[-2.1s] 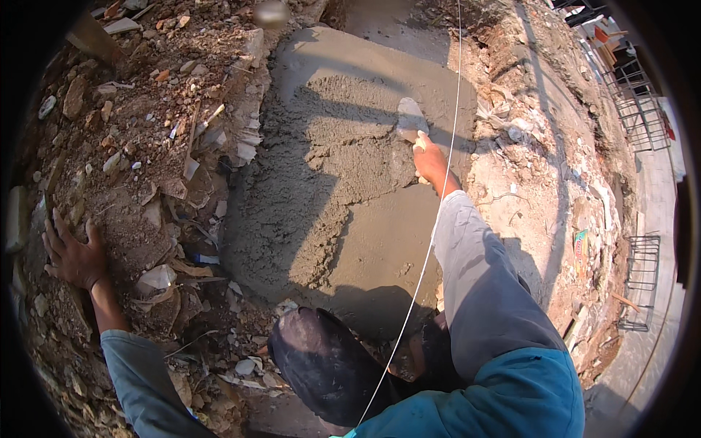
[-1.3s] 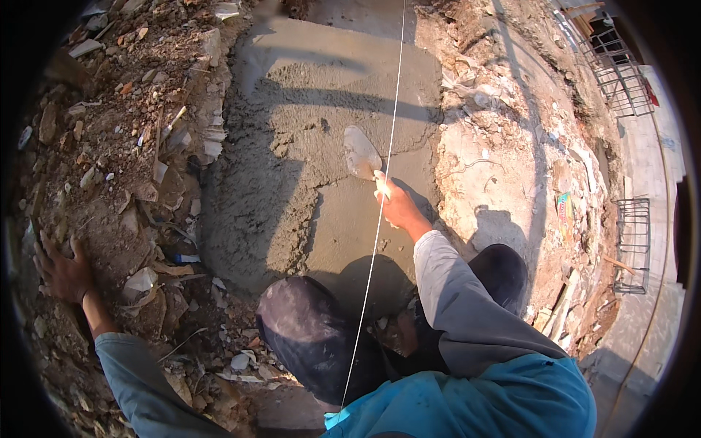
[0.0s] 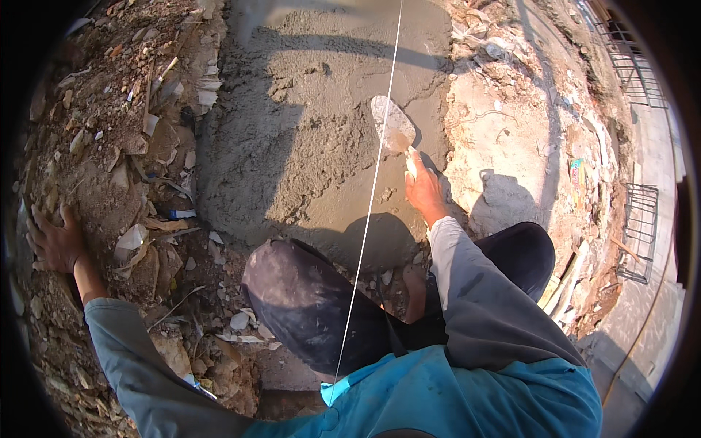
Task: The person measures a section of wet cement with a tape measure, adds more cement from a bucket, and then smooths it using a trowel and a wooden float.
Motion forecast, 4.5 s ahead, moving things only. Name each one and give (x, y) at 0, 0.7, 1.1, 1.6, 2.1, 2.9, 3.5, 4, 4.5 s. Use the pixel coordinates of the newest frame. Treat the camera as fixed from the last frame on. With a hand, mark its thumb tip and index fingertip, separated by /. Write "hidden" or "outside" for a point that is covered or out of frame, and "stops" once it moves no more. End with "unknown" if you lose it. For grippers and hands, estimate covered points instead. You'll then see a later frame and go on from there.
metal trowel with wooden handle: (396, 131) (315, 95) (330, 30) (272, 32) (241, 125) (401, 46) (434, 73) (322, 102) (229, 187)
right hand: (410, 174)/(416, 150) (321, 125)/(331, 105) (322, 55)/(331, 41) (307, 40)/(297, 28) (275, 132)/(271, 119) (401, 68)/(405, 49) (444, 78)/(450, 68) (352, 126)/(348, 108) (263, 231)/(249, 207)

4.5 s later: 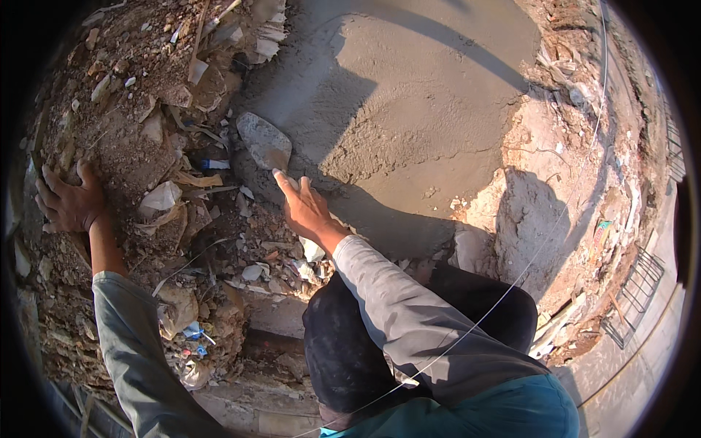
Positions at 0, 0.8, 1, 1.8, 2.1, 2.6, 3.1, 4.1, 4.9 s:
metal trowel with wooden handle: (268, 149) (488, 133) (368, 164) (288, 135) (342, 187) (375, 158) (473, 230) (578, 263) (578, 263)
long wooden float: hidden hidden hidden hidden hidden (547, 325) (547, 325) (574, 338) (416, 122)
left hand: (82, 156)/(46, 164) (82, 164)/(44, 173) (83, 162)/(44, 171) (86, 158)/(46, 166) (84, 161)/(45, 171) (85, 164)/(43, 171) (81, 171)/(40, 175) (104, 238)/(68, 211) (102, 202)/(70, 166)
right hand: (296, 201)/(286, 174) (470, 157)/(483, 144) (390, 200)/(395, 176) (318, 167)/(317, 148) (374, 217)/(371, 196) (363, 208)/(374, 181) (447, 268)/(454, 262) (540, 353)/(545, 346) (432, 144)/(442, 131)

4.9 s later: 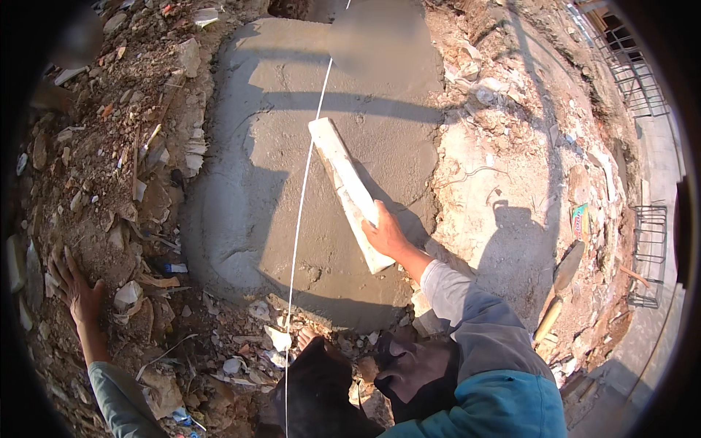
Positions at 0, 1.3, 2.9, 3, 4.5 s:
long wooden float: (350, 195) (345, 101) (256, 241) (259, 236) (306, 94)
right hand: (368, 212)/(378, 196) (341, 94)/(349, 87) (284, 256)/(262, 240) (285, 250)/(264, 234) (297, 94)/(310, 75)

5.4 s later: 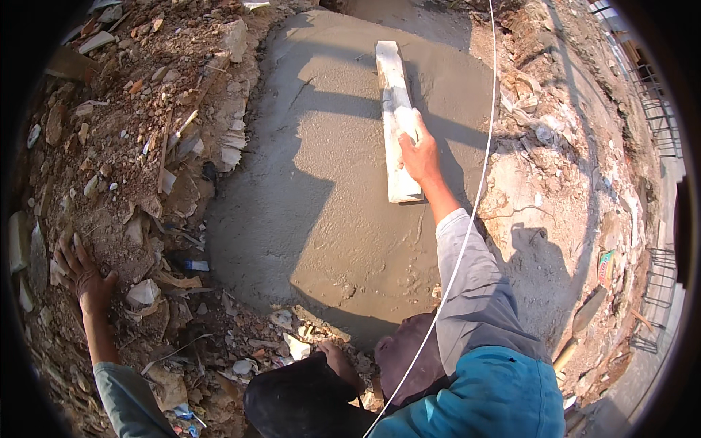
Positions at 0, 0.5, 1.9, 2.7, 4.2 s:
long wooden float: (399, 123) (379, 128) (476, 122) (484, 118) (348, 167)
right hand: (404, 128)/(415, 109) (393, 132)/(396, 113) (482, 120)/(481, 121) (487, 115)/(487, 115) (373, 174)/(364, 150)

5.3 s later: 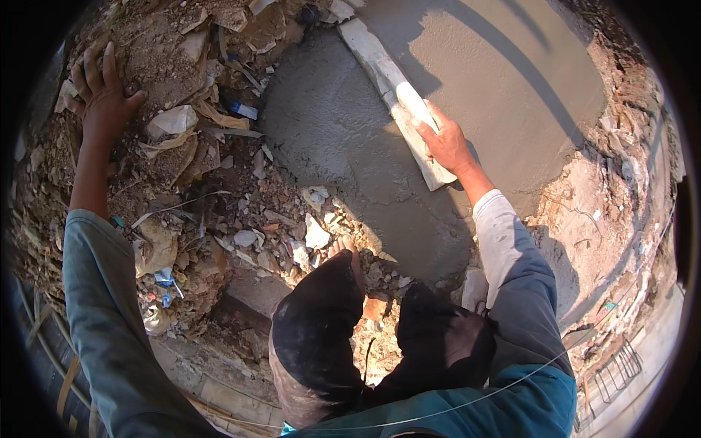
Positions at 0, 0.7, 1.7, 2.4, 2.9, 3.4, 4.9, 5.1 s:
long wooden float: (399, 101) (339, 166) (497, 159) (313, 163) (434, 255) (559, 322) (490, 387) (490, 387)
left hand: (142, 76)/(114, 40) (142, 82)/(114, 39) (135, 89)/(110, 45) (145, 85)/(113, 45) (148, 79)/(123, 37) (138, 81)/(112, 37) (266, 378)/(267, 391) (188, 341)/(179, 345)
right hand: (417, 126)/(424, 109) (345, 207)/(360, 178) (500, 171)/(508, 167) (337, 207)/(346, 179) (439, 321)/(463, 296) (550, 340)/(551, 340) (505, 420)/(525, 425) outside

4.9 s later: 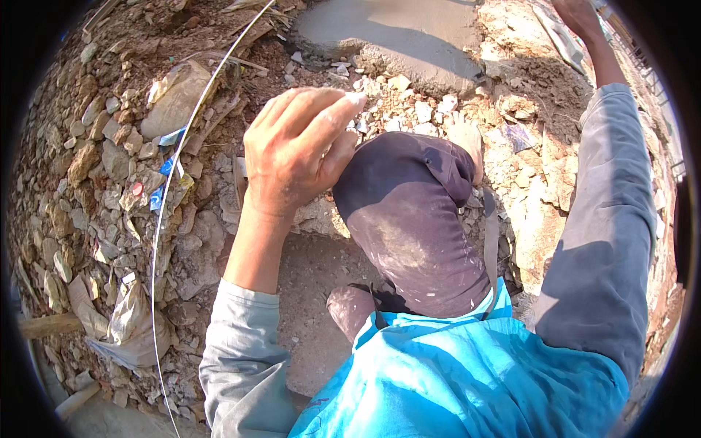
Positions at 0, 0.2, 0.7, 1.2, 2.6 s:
pale rough stone: hidden hidden (422, 238) (420, 222) (380, 117)
reddish brick fragment: hidden hidden (438, 182) (438, 182) (307, 120)
left hand: (319, 105)/(325, 74) (164, 264)/(144, 252) (304, 356)/(287, 344) (314, 319)/(304, 312) (326, 137)/(293, 109)

